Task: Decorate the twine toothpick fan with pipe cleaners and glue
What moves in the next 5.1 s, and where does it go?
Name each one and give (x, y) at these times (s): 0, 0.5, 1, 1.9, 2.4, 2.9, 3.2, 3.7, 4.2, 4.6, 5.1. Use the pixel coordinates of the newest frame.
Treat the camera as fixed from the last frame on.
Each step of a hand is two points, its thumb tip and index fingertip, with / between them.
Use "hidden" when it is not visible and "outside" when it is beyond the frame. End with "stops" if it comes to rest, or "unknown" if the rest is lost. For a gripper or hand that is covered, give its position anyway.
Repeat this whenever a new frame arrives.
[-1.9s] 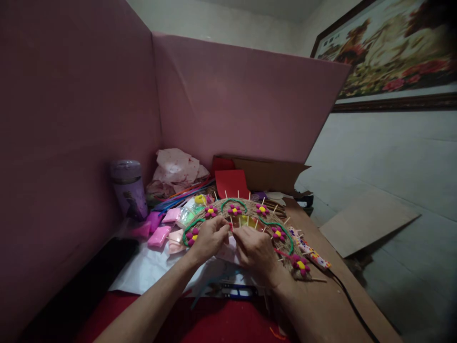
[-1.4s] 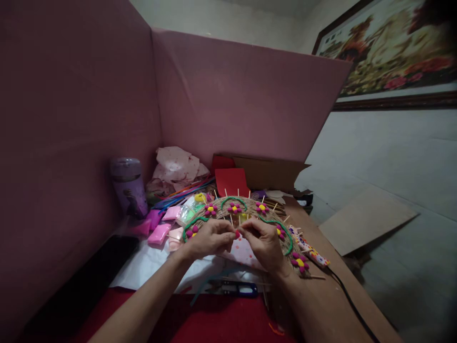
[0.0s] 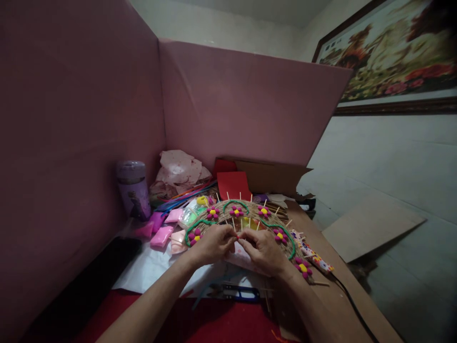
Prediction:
left hand: (238, 238)/(237, 243) (236, 237)/(239, 241) (234, 235)/(238, 240) (238, 235)/(237, 238) (243, 236)/(234, 237) (236, 227)/(230, 231) (238, 239)/(235, 240) (241, 227)/(235, 230) (242, 232)/(239, 232) (239, 233)/(239, 236) (237, 234)/(238, 238)

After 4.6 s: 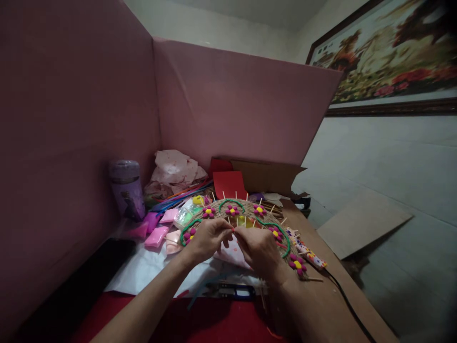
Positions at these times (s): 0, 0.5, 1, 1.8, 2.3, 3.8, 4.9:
red pipe cleaner with coiled end: (233, 230) (234, 230) (227, 217) (232, 224) (234, 232) (236, 234) (234, 231)
left hand: (234, 232)/(234, 234) (232, 233)/(233, 236) (227, 218)/(223, 221) (232, 223)/(229, 230) (237, 236)/(234, 242) (237, 234)/(231, 239) (230, 236)/(232, 242)
right hand: (237, 235)/(236, 240) (237, 235)/(236, 240) (228, 244)/(223, 237) (241, 231)/(234, 230) (241, 233)/(236, 237) (239, 231)/(236, 237) (243, 239)/(235, 239)

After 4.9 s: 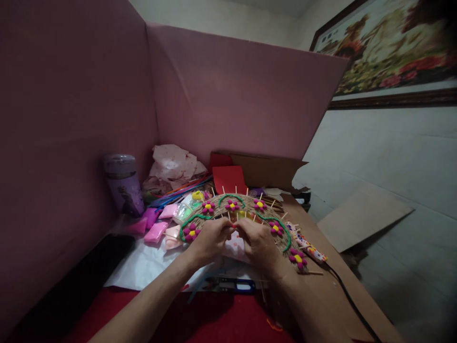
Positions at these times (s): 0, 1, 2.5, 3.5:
red pipe cleaner with coiled end: (234, 226) (232, 229) (228, 214) (232, 222)
left hand: (230, 231)/(232, 237) (229, 231)/(228, 238) (226, 213)/(223, 216) (233, 222)/(230, 221)
right hand: (243, 234)/(235, 235) (235, 233)/(233, 240) (239, 234)/(228, 216) (239, 228)/(232, 218)

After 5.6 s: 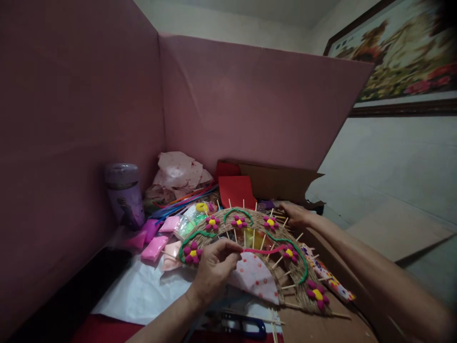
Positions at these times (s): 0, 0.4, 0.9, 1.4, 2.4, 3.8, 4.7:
red pipe cleaner with coiled end: (242, 251) (234, 239) (223, 226) (223, 244) (220, 252) (197, 256) (208, 248)
metal scissors with gold handles: hidden (320, 205) (324, 324) (251, 269) (242, 266) (291, 293) (277, 210)
left hand: (240, 257)/(244, 253) (233, 241)/(233, 236) (224, 231)/(220, 225) (227, 247)/(223, 242) (225, 258)/(222, 253) (197, 233)/(192, 227) (210, 240)/(204, 238)

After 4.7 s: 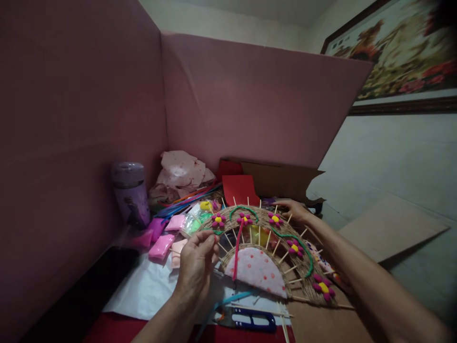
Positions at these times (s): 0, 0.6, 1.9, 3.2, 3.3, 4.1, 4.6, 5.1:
red pipe cleaner with coiled end: (217, 244) (230, 245) (244, 257) (244, 265) (244, 265) (244, 261) (245, 266) (245, 259)
left hand: (218, 236)/(212, 234) (235, 245)/(229, 240) (243, 259)/(249, 261) (240, 269)/(246, 274) (242, 269)/(247, 274) (240, 263)/(242, 269) (241, 272)/(250, 273) (241, 260)/(244, 271)
right hand: (280, 215)/(271, 207) (271, 225)/(264, 225) (249, 264)/(242, 265) (247, 269)/(247, 281) (247, 269)/(246, 281) (248, 265)/(246, 275) (248, 271)/(250, 284) (249, 262)/(250, 275)

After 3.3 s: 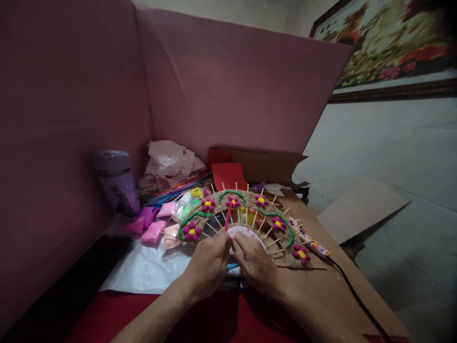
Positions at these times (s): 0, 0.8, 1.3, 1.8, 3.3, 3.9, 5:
red pipe cleaner with coiled end: (231, 240) (230, 238) (232, 241) (232, 235) (246, 229) (233, 233) (222, 229)
twine toothpick fan with flowers: (239, 215) (239, 215) (239, 215) (239, 215) (239, 215) (241, 218) (212, 215)
left hand: (229, 244)/(234, 248) (227, 239)/(229, 245) (228, 246)/(236, 247) (228, 236)/(231, 245) (243, 231)/(248, 229) (233, 235)/(234, 236) (218, 235)/(224, 237)
right hand: (234, 243)/(233, 254) (234, 240)/(232, 249) (234, 244)/(236, 255) (235, 237)/(236, 249) (244, 233)/(240, 244) (267, 209)/(264, 215) (260, 205)/(263, 207)

